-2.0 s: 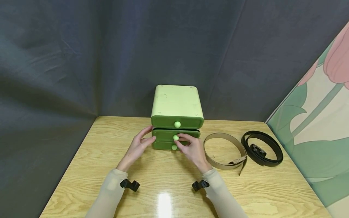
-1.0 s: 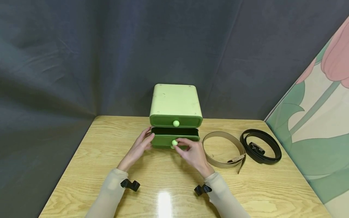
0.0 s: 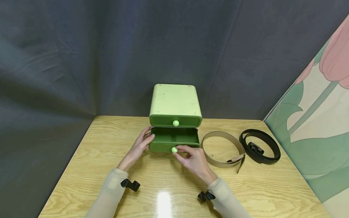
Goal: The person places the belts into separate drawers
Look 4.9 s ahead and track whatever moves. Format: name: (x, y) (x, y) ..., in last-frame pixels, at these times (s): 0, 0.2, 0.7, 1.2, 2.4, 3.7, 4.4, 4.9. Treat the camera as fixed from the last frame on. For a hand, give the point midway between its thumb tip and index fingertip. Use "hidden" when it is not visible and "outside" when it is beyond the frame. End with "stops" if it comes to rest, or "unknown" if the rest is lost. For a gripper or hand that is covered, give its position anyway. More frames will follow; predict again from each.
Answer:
right hand: (179, 152) (178, 154) (177, 157) (177, 161) (179, 167) (232, 157) (244, 159) (244, 161)

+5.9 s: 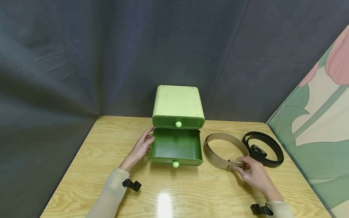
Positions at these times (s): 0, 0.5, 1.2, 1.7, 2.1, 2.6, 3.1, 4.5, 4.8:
tan woven belt: (226, 151) (228, 151) (230, 150) (229, 151) (227, 150) (221, 151) (204, 153) (177, 147) (176, 144)
right hand: (239, 165) (242, 163) (246, 163) (248, 163) (247, 164) (240, 167) (227, 167) (195, 152) (194, 150)

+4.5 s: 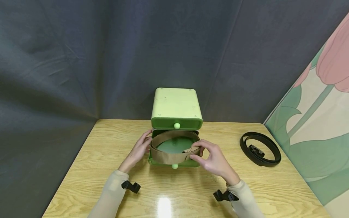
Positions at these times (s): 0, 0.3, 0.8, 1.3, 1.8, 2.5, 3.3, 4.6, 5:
tan woven belt: (176, 148) (175, 144) (175, 142) (176, 142) (175, 143) (176, 139) stops
right hand: (194, 153) (193, 151) (191, 153) (190, 151) (191, 152) (194, 151) (180, 170) (180, 162) (180, 158)

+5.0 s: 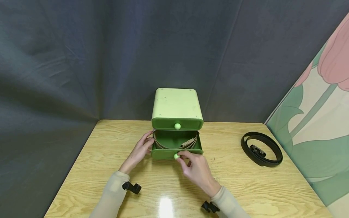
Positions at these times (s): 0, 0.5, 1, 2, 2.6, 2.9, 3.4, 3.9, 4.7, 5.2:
green middle drawer with round knob: (177, 146) (177, 145) (177, 144) (177, 140) (177, 140) (176, 139) (177, 139) stops
right hand: (181, 158) (182, 154) (181, 151) (181, 145) (181, 144) (181, 143) (181, 141) (181, 140) (181, 140) (178, 147)

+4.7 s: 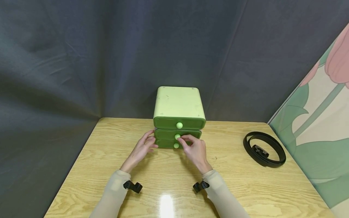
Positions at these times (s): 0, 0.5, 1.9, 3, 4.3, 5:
green bottom drawer with round knob: (176, 145) (176, 145) (176, 146) (176, 151) (176, 154) (175, 155)
right hand: (183, 139) (180, 147) (179, 150) (177, 158) (178, 167) (178, 169)

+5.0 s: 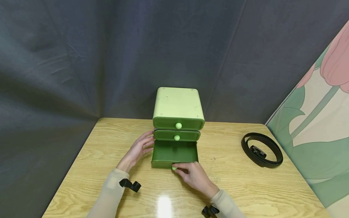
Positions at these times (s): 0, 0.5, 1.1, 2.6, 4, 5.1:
right hand: (177, 169) (180, 169) (196, 161) (224, 154) (259, 151) (260, 154)

